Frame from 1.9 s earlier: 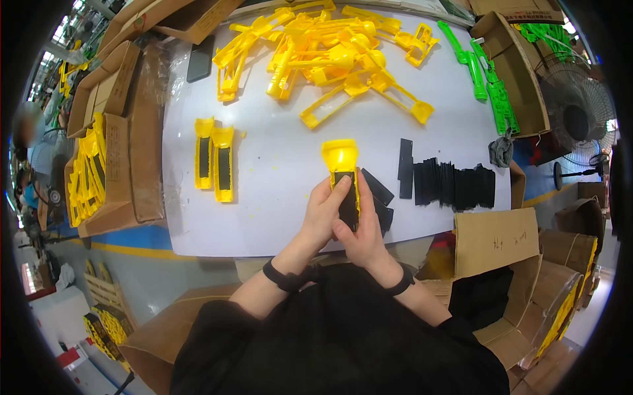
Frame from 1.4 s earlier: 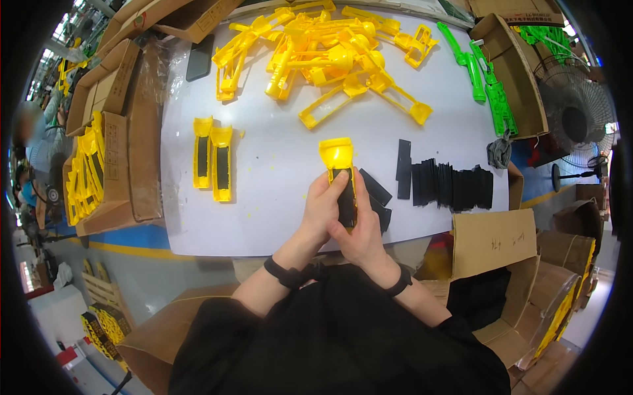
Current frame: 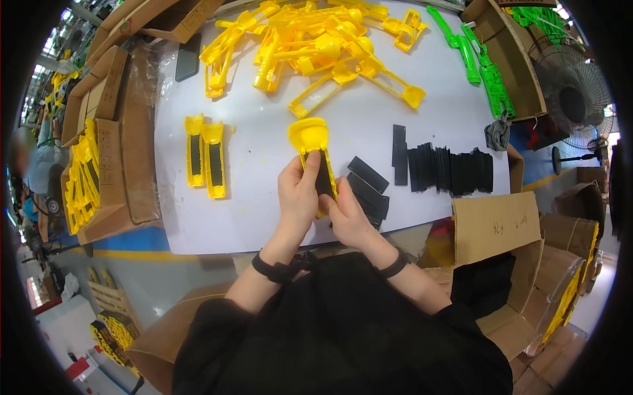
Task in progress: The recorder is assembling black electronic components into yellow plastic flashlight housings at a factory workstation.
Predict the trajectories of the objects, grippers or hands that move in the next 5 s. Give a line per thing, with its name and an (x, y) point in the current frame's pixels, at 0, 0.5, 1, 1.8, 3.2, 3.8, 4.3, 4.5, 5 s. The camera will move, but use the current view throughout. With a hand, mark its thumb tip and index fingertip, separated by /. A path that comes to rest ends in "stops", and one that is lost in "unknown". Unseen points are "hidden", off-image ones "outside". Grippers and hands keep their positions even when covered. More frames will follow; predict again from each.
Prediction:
yellow flashlight housing: (315, 164) (325, 154) (314, 162) (219, 158) hidden hidden hidden hidden hidden
black rectangular panel: (321, 175) (324, 161) (316, 171) (220, 164) hidden hidden hidden hidden hidden
yellow flashlight housing: (321, 91) (321, 91) (321, 91) (321, 91) (321, 91) (324, 124) (311, 155) (318, 155) (327, 161)
black rectangular panel: (401, 169) (401, 169) (401, 169) (396, 158) (385, 152) (391, 180) (321, 174) (326, 173) (332, 179)
left hand: (314, 153)/(323, 162) (328, 169)/(322, 164) (318, 198)/(317, 184) (220, 171)/(202, 163) (56, 169)/(48, 170) (299, 146)/(298, 128) (327, 163)/(318, 158) (330, 160)/(326, 158) (336, 166)/(341, 169)
right hand: (323, 193)/(327, 192) (327, 186)/(325, 177) (331, 197)/(330, 183) (398, 175)/(409, 162) (384, 164)/(388, 152) (403, 188)/(402, 183) (335, 183)/(342, 184) (336, 183)/(341, 168) (334, 178)/(343, 155)

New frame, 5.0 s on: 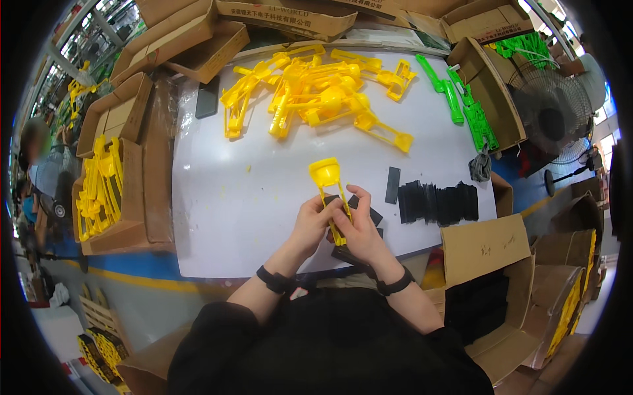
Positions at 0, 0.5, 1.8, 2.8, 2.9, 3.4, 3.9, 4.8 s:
yellow flashlight housing: (331, 197) (343, 202) (348, 206) (357, 209) (356, 209) (355, 212) (351, 213) (337, 199)
black rectangular panel: (335, 212) (344, 221) (350, 220) (359, 218) (358, 219) (357, 221) (352, 222) (340, 206)
left hand: (339, 201)/(343, 205) (350, 211)/(351, 208) (351, 200)/(358, 199) (358, 202)/(364, 205) (357, 203)/(363, 206) (357, 201)/(363, 203) (352, 201)/(356, 197) (337, 188)/(345, 197)
right hand: (337, 211)/(344, 193) (344, 219)/(345, 193) (331, 235)/(368, 188) (346, 231)/(380, 188) (345, 231)/(376, 190) (340, 233)/(371, 192) (349, 223)/(369, 192) (339, 223)/(338, 221)

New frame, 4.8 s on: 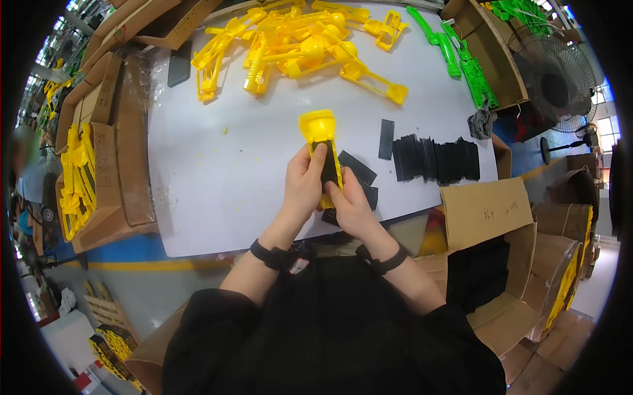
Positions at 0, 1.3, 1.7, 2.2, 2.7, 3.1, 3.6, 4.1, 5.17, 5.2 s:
yellow flashlight housing: (322, 156) (320, 155) (324, 153) (232, 144) (236, 149) stops
black rectangular panel: (326, 164) (323, 163) (327, 161) (278, 155) (236, 151) stops
yellow flashlight housing: hidden hidden hidden hidden (279, 60) (291, 125) (309, 162) (311, 164) (327, 167) (328, 167)
black rectangular panel: (357, 167) (357, 167) (357, 167) (361, 156) (363, 167) (331, 159) (319, 165) (322, 172) (331, 175) (331, 175)
yellow flashlight housing: hidden hidden hidden hidden (238, 68) (173, 167) stops
left hand: (322, 144)/(332, 154) (321, 190)/(320, 177) (323, 189)/(321, 174) (233, 139)/(221, 123) (240, 95)/(229, 83) (280, 150)/(283, 140) (318, 167)/(321, 167) (316, 161)/(317, 161) (331, 157)/(339, 163) (331, 157)/(339, 164)
right hand: (327, 183)/(327, 182) (334, 189)/(336, 183) (333, 190)/(336, 185) (363, 168)/(370, 162) (379, 174)/(383, 170) (345, 165)/(340, 162) (325, 182)/(332, 182) (319, 192)/(325, 173) (317, 190)/(339, 153) (317, 191)/(340, 153)

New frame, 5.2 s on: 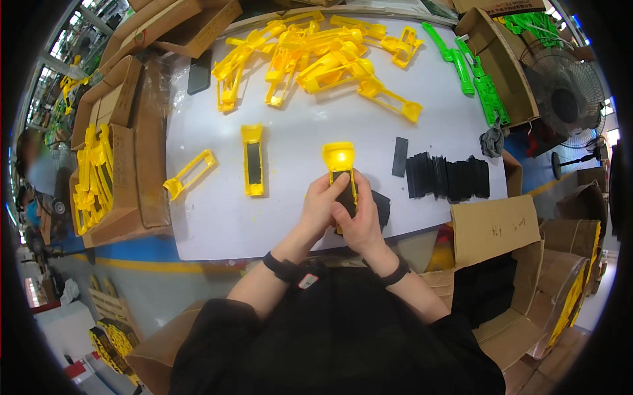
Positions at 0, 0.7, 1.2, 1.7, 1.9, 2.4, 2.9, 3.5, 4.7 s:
yellow flashlight housing: (253, 161) (253, 161) (253, 161) (253, 161) (253, 161) (253, 161) (253, 161) (269, 159) hidden
yellow flashlight housing: (342, 183) (338, 177) (319, 175) (321, 173) (313, 175) (323, 172) (319, 172) (276, 160) (105, 174)
black rectangular panel: (346, 194) (343, 195) (325, 184) (325, 182) (317, 182) (324, 179) (322, 179) (279, 164) (108, 182)
left hand: (345, 173)/(352, 180) (343, 170)/(351, 178) (321, 164)/(326, 165) (323, 164)/(329, 167) (318, 173)/(316, 172) (323, 204)/(320, 192) (320, 206)/(318, 194) (271, 162)/(264, 159) (63, 219)/(62, 220)
right hand: (331, 206)/(354, 170) (321, 213)/(351, 166) (329, 204)/(328, 200) (327, 199)/(327, 195) (332, 200)/(334, 196) (335, 204)/(334, 186) (333, 204)/(334, 189) (283, 170)/(291, 170) (198, 99)/(204, 78)

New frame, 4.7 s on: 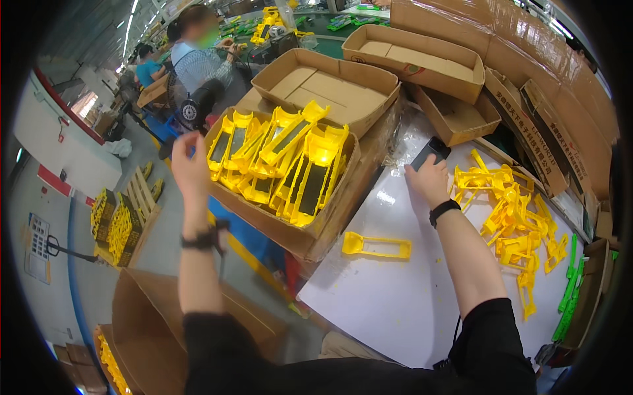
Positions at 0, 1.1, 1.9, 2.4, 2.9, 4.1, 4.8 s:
yellow flashlight housing: (377, 247) (377, 247) (386, 252) (457, 324) (433, 291) (426, 291) (457, 327)
black rectangular panel: hidden hidden hidden hidden (467, 352) (470, 342) (459, 341)
black smartphone: (430, 156) (423, 162) (434, 185) stops
left hand: (200, 139)/(197, 137) (372, 295)/(373, 288) (368, 260)/(368, 252) (431, 341)/(440, 329) (425, 261)/(421, 241) (397, 307)/(402, 284) (464, 337)/(468, 326)
right hand: (414, 173)/(430, 160) (416, 170)/(430, 157) (447, 263)/(453, 245) (456, 330)/(457, 318) (436, 372)/(464, 354) (462, 355)/(471, 353) (455, 349)/(459, 350)

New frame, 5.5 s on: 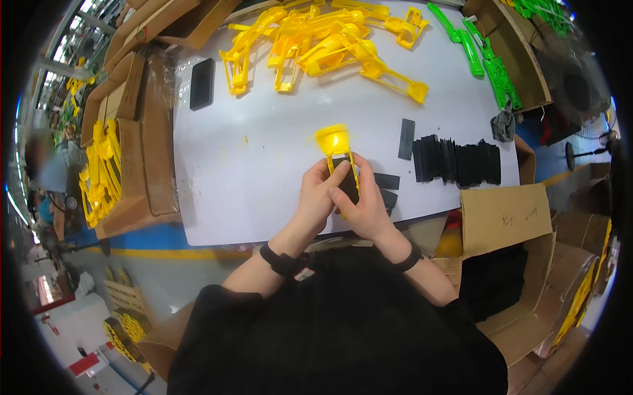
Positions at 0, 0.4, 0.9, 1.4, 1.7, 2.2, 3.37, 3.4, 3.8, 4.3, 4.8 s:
yellow flashlight housing: (339, 165) (346, 159) (348, 163) (331, 155) (331, 158) (333, 155) (333, 156) (333, 155) (335, 159) (345, 161) (346, 159)
black rectangular panel: (345, 179) (349, 175) (352, 181) (336, 166) (339, 168) (338, 167) (341, 167) (341, 167) (343, 173) (349, 174) (348, 169)
left hand: (344, 161)/(346, 163) (349, 151)/(355, 152) (351, 157)/(356, 155) (331, 140)/(335, 140) (329, 147)/(334, 148) (331, 142)/(337, 160) (336, 150)/(345, 153) (335, 149)/(345, 152) (335, 150)/(345, 157) (342, 147)/(353, 156) (343, 150)/(350, 160)
right hand: (333, 191)/(349, 158) (334, 198)/(357, 151) (333, 205)/(359, 153) (341, 193)/(337, 189) (351, 181)/(351, 177) (337, 184)/(334, 185) (339, 182)/(346, 156) (336, 183)/(347, 148) (338, 189)/(348, 159) (337, 197)/(358, 158) (352, 190)/(347, 177)

